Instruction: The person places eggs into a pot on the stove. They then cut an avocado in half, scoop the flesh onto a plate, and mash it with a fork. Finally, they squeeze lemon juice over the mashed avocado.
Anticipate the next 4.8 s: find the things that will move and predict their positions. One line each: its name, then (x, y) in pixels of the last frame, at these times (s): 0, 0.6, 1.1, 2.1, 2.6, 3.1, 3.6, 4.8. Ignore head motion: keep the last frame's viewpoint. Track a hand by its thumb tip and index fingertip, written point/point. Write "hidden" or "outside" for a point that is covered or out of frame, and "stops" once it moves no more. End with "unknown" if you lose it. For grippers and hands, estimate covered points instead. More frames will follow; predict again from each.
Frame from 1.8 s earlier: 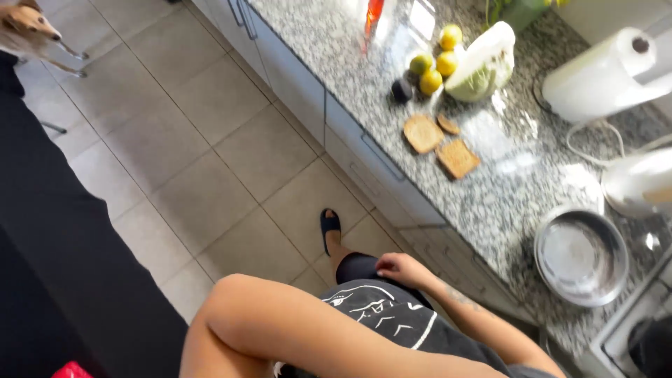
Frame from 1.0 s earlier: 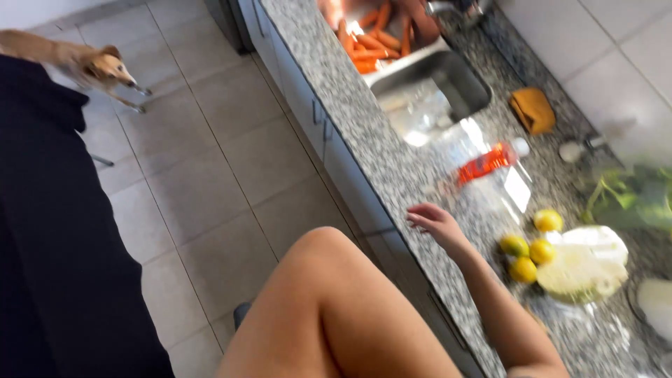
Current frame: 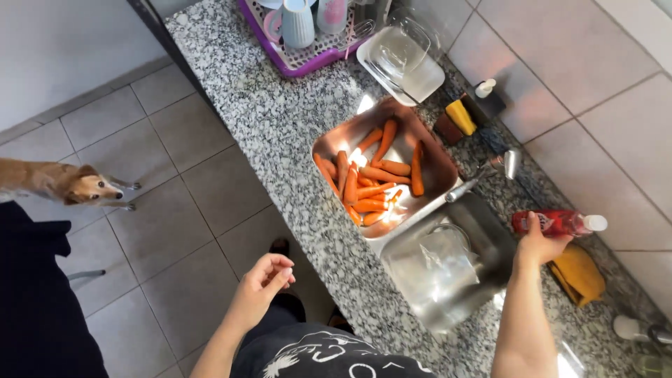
red dish soap bottle: (556, 223) (538, 211) stops
oval metal plate: hidden outside outside outside (351, 114) (309, 114) (305, 138) (426, 364)
left hand: (287, 270)/(291, 267) (235, 98)/(239, 101) (212, 44)/(220, 48) outside outside outside outside (423, 345)/(427, 334)
right hand: (535, 214)/(561, 222) (411, 219)/(410, 207) outside outside (355, 118)/(359, 120) (315, 116)/(318, 121) (310, 144)/(314, 147) outside

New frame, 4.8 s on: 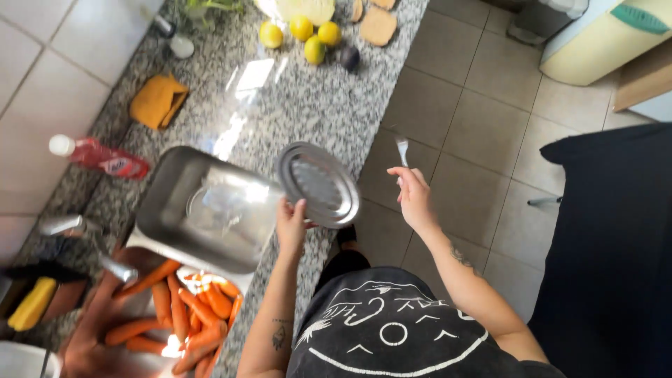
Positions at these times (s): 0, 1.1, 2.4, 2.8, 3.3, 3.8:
oval metal plate: (318, 185) (291, 136) stops
dark-handled fork: (403, 160) (348, 102) hidden hidden hidden hidden
dark-skinned avocado: (350, 58) (350, 58) (296, 212) outside outside outside
left hand: (303, 201)/(294, 197) (283, 157)/(265, 164) (268, 248)/(294, 220) outside outside outside
right hand: (403, 178)/(393, 170) outside (305, 205)/(280, 217) outside outside outside

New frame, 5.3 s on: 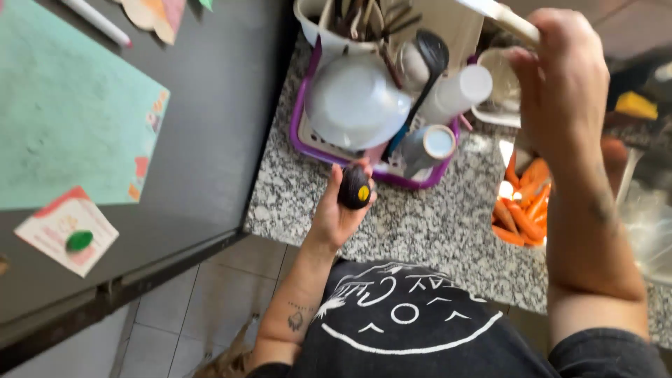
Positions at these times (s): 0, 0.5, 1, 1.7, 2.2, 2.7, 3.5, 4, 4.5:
cream-handled knife: (502, 15) (506, 245) (544, 270) (546, 252) (552, 252) outside outside outside outside
dark-skinned avocado: (354, 187) (478, 198) (528, 228) (535, 231) (535, 219) (650, 298) outside outside outside
left hand: (337, 168)/(366, 162) (468, 182)/(480, 171) (522, 209)/(532, 200) (529, 210)/(541, 200) (532, 199)/(545, 196) (660, 278)/(663, 279) outside outside outside
right hand: (526, 51)/(523, 41) (512, 284)/(512, 263) (542, 313)/(552, 293) (542, 294)/(554, 275) (547, 287)/(562, 269) outside outside outside outside

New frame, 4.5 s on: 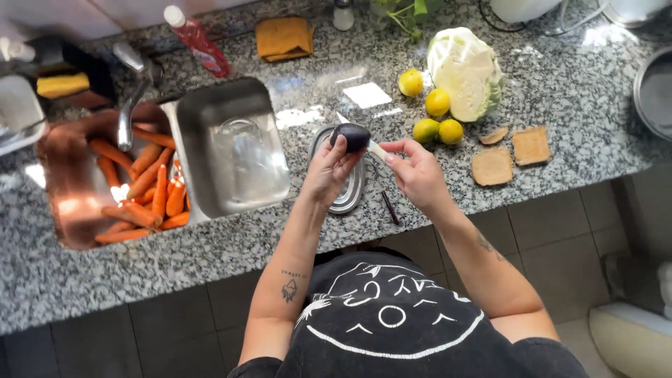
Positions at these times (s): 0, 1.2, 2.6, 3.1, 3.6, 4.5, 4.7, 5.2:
dark-handled fork: (386, 200) (386, 200) (386, 200) (386, 200) (386, 200) (374, 182) (368, 182) (357, 182)
cream-handled knife: (372, 146) (381, 136) stops
dark-skinned avocado: (351, 138) (342, 141) (394, 145) (314, 229) (210, 222) (329, 167) stops
left hand: (344, 136)/(346, 138) (334, 143)/(340, 131) (312, 124)/(305, 121) (281, 206)/(326, 207) (198, 209)/(225, 203) (317, 169)/(323, 152) stops
right hand: (389, 160)/(382, 147) (345, 155)/(351, 127) (399, 156)/(399, 129) (325, 235)/(302, 203) (337, 214)/(337, 210) (384, 202)/(378, 185) (382, 204)/(373, 187) (373, 206)/(362, 187)

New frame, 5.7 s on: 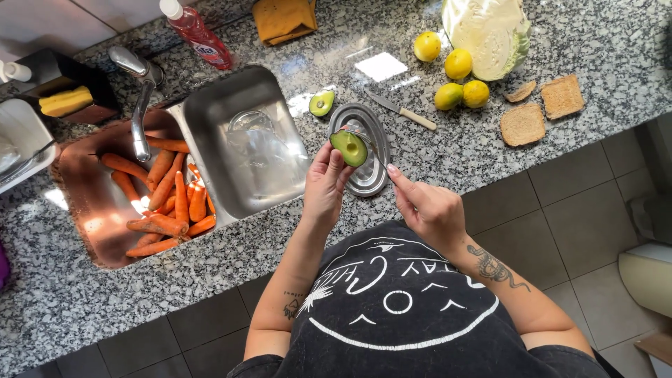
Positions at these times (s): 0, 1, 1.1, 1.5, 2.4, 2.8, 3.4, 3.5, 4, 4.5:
dark-handled fork: (384, 165) (375, 168) (375, 165) (380, 163) (364, 160) (362, 167) (363, 167) (364, 168) (372, 175) (379, 172)
dark-skinned avocado: (349, 148) (338, 142) (338, 141) (342, 140) (335, 138) (332, 140) (339, 141) (341, 143) (345, 153) (343, 148)
left hand: (336, 151)/(338, 133) (327, 146)/(331, 124) (327, 146)/(331, 123) (330, 146)/(334, 122) (300, 114)/(336, 121) (297, 116)/(334, 123) (304, 124)/(338, 120) (306, 126)/(341, 124) (335, 133)/(348, 145) (348, 137)/(344, 154)
right hand: (400, 188)/(388, 170) (386, 193)/(378, 175) (387, 192)/(379, 173) (390, 192)/(381, 173) (376, 183)/(364, 165) (372, 181)/(359, 168) (374, 173)/(363, 163) (375, 173)/(364, 164) (382, 177)/(373, 169) (389, 173)/(381, 166)

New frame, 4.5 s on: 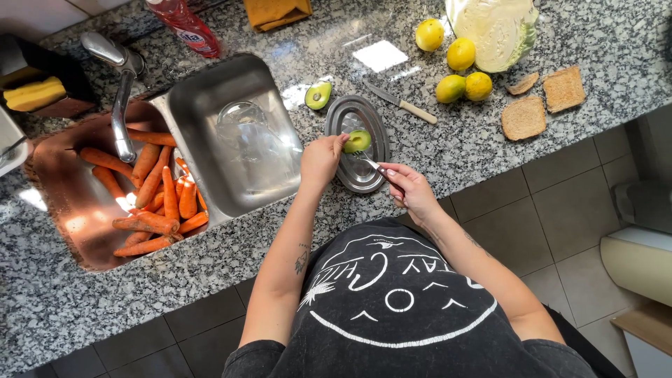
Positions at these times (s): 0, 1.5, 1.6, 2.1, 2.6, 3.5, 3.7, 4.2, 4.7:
dark-handled fork: (377, 168) (355, 165) (351, 165) (351, 166) (349, 178) (371, 160) (375, 155) (376, 151) (378, 146)
dark-skinned avocado: (340, 145) (333, 142) (331, 144) (325, 144) (325, 142) (333, 145) (340, 146) (345, 149) (340, 153)
green avocado flesh: (358, 141) (373, 136) stops
left hand: (346, 133)/(341, 150) (322, 137)/(324, 113) (321, 137)/(323, 111) (295, 133)/(320, 113) (290, 130)/(328, 124) (323, 135)/(334, 119) (325, 136)/(341, 124) (324, 134)/(350, 130) (316, 135)/(341, 131)
right hand: (389, 171)/(380, 164) (369, 188)/(356, 170) (368, 190)/(355, 173) (372, 187)/(359, 171) (371, 182)/(356, 169) (383, 163)/(379, 159) (386, 158)/(384, 152) (387, 153)/(385, 148) (392, 150)/(389, 144)

